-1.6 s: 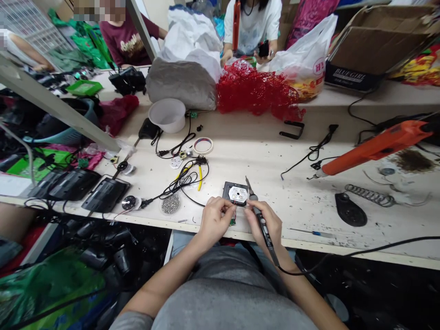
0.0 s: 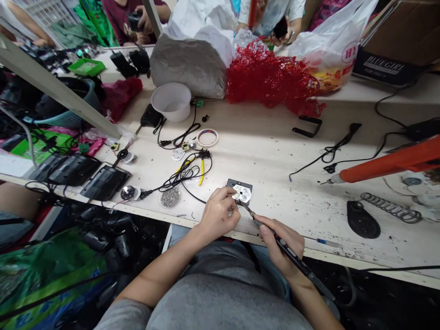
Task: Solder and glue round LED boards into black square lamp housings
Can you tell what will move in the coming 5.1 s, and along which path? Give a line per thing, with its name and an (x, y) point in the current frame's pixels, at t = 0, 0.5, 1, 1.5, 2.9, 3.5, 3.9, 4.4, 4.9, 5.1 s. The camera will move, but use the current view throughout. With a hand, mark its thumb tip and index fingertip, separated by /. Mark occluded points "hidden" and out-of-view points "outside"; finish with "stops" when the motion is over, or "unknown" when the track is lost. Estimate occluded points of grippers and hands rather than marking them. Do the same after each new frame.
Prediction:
soldering iron: (283, 246) (289, 247) (287, 246) (282, 245) (292, 257) (281, 248) (279, 247) (292, 257) outside outside
right hand: (264, 225)/(254, 219) (269, 227)/(260, 220) (266, 226)/(257, 219) (262, 226)/(253, 218) (271, 234)/(261, 226) (263, 230)/(255, 222) (262, 228)/(254, 221) (271, 234)/(261, 226) (408, 261)/(401, 243) outside

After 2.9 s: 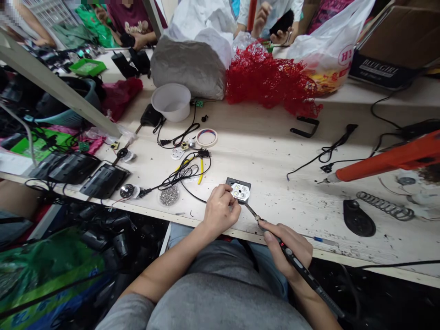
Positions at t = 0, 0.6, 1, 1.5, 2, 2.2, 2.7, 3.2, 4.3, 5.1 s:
soldering iron: (289, 253) (278, 244) (276, 243) (289, 253) outside outside (424, 231) stops
small blue-handled screwdriver: (318, 239) (318, 239) (318, 239) (318, 239) (318, 239) (318, 239) (318, 239) (318, 239) (245, 204) (244, 203)
left hand: (233, 200)/(234, 204) (233, 200)/(233, 205) (233, 200)/(234, 205) (234, 200)/(234, 205) (233, 199)/(233, 205) (234, 199)/(234, 205) (233, 201)/(235, 202) (231, 199)/(237, 190) (234, 201)/(244, 190) (233, 202)/(244, 190)
right hand: (268, 231)/(258, 223) (261, 227)/(252, 219) (259, 226)/(251, 219) (268, 231)/(258, 223) (400, 257)/(394, 239) outside (389, 217)/(395, 228) (248, 202)/(243, 187) (253, 207)/(248, 209) (251, 205)/(249, 212)

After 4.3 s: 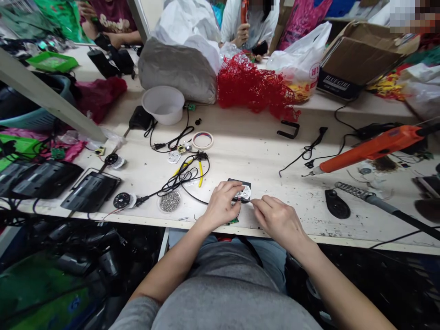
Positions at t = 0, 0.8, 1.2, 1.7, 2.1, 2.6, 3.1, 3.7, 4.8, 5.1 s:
black square lamp housing: (240, 190) (240, 189) (239, 191) (240, 190) (246, 197) (242, 190) (238, 190) (240, 195) (238, 197) (235, 197)
round white LED board: (243, 192) (243, 192) (242, 191) (242, 191) (242, 191) (241, 191) (240, 191) (238, 194) (238, 198) (236, 197)
small blue-handled screwdriver: (252, 201) (251, 200) (265, 206) (287, 214) stops
clear round plastic lens: hidden hidden hidden hidden hidden (258, 212) (259, 202) (258, 200) (252, 193) (245, 194)
left hand: (238, 200)/(247, 189) (236, 201)/(246, 189) (231, 201)/(239, 184) (235, 180)/(243, 177) (254, 192)/(257, 197) (239, 188)/(239, 181) (232, 189)/(237, 181) (238, 194)/(239, 185) (235, 199)/(240, 190) (237, 203)/(240, 190)
right hand: (258, 203)/(253, 206) (257, 202)/(254, 209) (267, 204)/(261, 207) (246, 209)/(240, 210) (212, 204)/(208, 198) (253, 213)/(255, 205) (258, 202)/(258, 199) (258, 199)/(255, 196) (252, 196)/(249, 189) (245, 199)/(243, 191)

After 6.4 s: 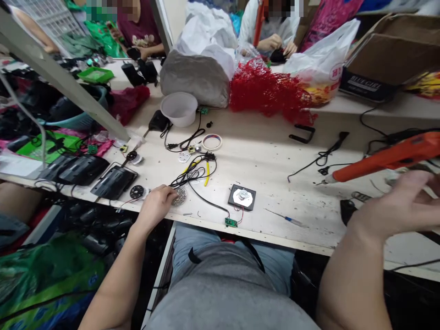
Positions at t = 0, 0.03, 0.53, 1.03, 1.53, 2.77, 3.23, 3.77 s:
orange electric screwdriver: (386, 159) (386, 159) (361, 163) (353, 178) (335, 210) (316, 178) (312, 173) (308, 168)
left hand: (174, 193)/(174, 197) (175, 193)/(173, 197) (178, 194)/(173, 198) (187, 189)/(186, 190) (239, 207)/(236, 210) (236, 199)/(238, 194) (243, 201)/(248, 190) (243, 198)/(249, 192)
right hand: (333, 161)/(321, 164) (336, 159)/(325, 162) (330, 157)/(348, 155) unknown

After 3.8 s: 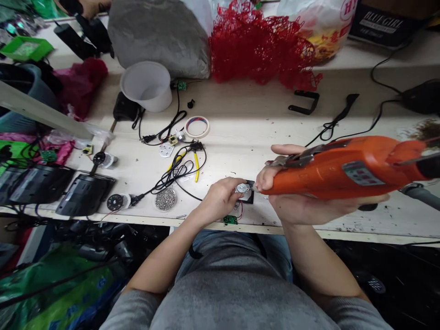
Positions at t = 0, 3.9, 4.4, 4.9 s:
orange electric screwdriver: (340, 171) (325, 190) (341, 179) (320, 177)
right hand: (376, 203)/(286, 153) (262, 184)/(266, 171) (380, 217)/(280, 152) (339, 204)/(268, 166)

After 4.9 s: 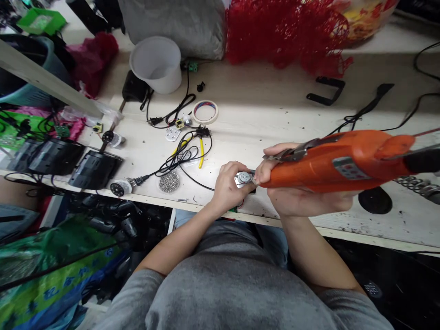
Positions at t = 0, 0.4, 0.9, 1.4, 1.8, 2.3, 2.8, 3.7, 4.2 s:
orange electric screwdriver: (333, 163) (335, 163) (326, 158) (304, 154) (297, 156) (282, 149) (260, 129) (326, 152) (357, 159)
right hand: (350, 195)/(276, 152) (344, 196)/(274, 154) (354, 193)/(258, 150) (346, 188)/(241, 148) (335, 187)/(240, 152) (308, 159)/(235, 147) (304, 131)/(225, 147) (407, 175)/(265, 152) (428, 186)/(278, 151)

